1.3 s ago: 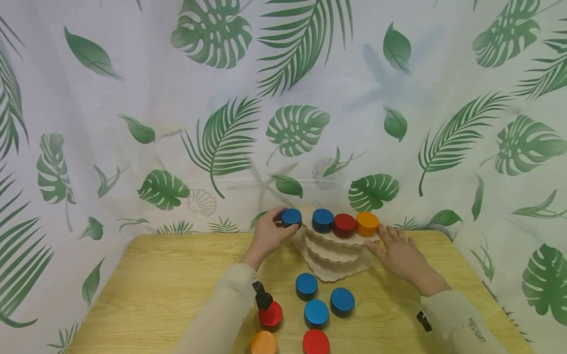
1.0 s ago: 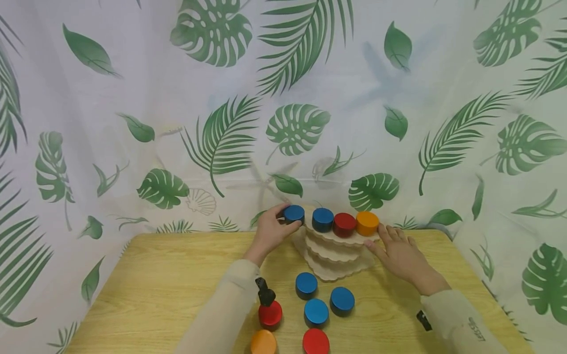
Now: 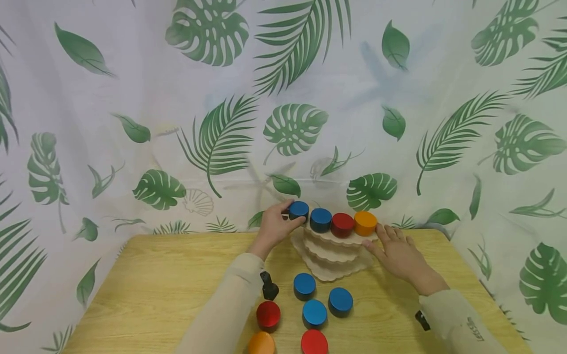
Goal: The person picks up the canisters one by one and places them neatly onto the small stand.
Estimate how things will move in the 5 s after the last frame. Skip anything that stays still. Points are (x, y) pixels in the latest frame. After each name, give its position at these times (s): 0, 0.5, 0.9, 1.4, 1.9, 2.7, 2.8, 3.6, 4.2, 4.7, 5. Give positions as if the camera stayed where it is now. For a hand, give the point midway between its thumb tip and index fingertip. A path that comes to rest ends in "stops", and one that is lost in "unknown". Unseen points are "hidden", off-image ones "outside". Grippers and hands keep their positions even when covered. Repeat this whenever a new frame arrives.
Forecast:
left hand: (307, 205) (308, 204) (309, 204) (310, 203) (311, 203) (297, 217) (297, 221) (305, 268) (309, 274) stops

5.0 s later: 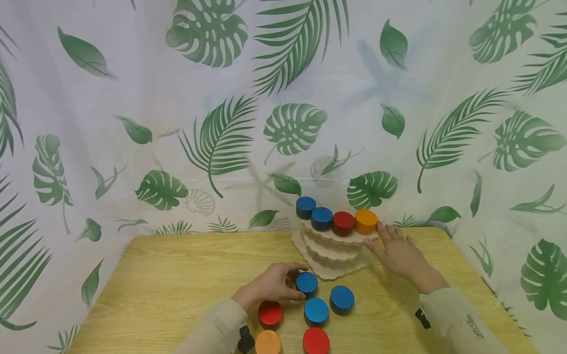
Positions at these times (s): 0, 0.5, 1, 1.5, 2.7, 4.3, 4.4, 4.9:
blue round canister: (307, 285) (307, 285) (306, 277) (314, 256) (335, 257) (341, 252) stops
left hand: (314, 274) (314, 275) (314, 267) (322, 249) (341, 248) (344, 247) stops

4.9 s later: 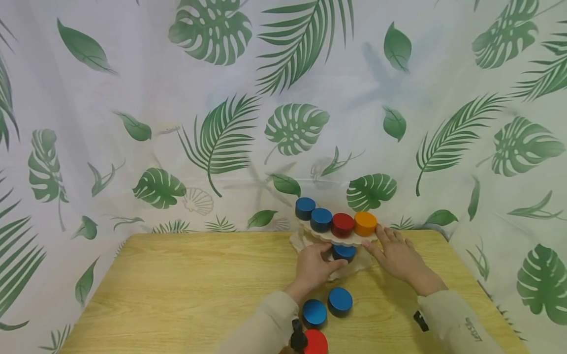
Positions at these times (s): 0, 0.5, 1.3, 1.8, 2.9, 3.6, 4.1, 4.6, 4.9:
left hand: (345, 246) (347, 245) (341, 247) (331, 252) (304, 269) (284, 278) (276, 284) (274, 287) (274, 292)

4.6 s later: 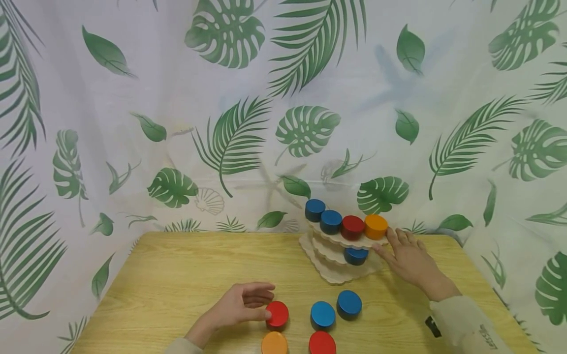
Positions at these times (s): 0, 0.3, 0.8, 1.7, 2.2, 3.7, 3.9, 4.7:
red round canister: (276, 316) (276, 316) (276, 316) (275, 306) (284, 287) (323, 253) (325, 253) (328, 251)
left hand: (282, 288) (283, 292) (285, 300) (287, 295) (294, 276) (331, 245) (333, 245) (336, 243)

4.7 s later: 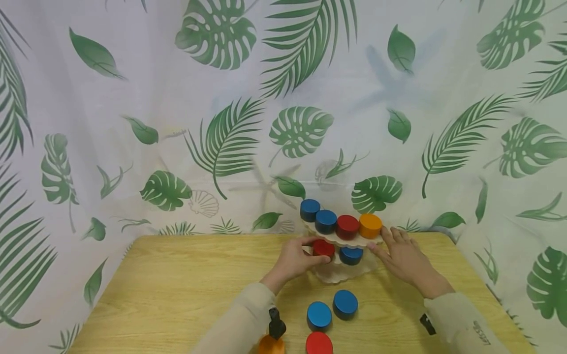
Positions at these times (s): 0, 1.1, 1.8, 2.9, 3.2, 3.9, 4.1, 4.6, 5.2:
left hand: (331, 243) (334, 243) (333, 242) (303, 262) (296, 273) (286, 301) (285, 309) (286, 322) (285, 329)

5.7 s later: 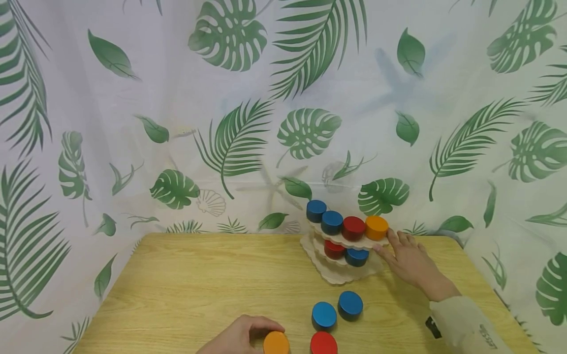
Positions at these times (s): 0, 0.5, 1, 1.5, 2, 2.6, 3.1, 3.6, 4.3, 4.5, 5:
orange round canister: (276, 344) (278, 325) (281, 292) (295, 270) (303, 257) (305, 249) (307, 243) (311, 239) (314, 241) stops
left hand: (291, 327) (292, 308) (294, 279) (307, 258) (314, 248) (316, 239) (318, 234) (320, 231) (323, 235) (323, 233) (324, 230)

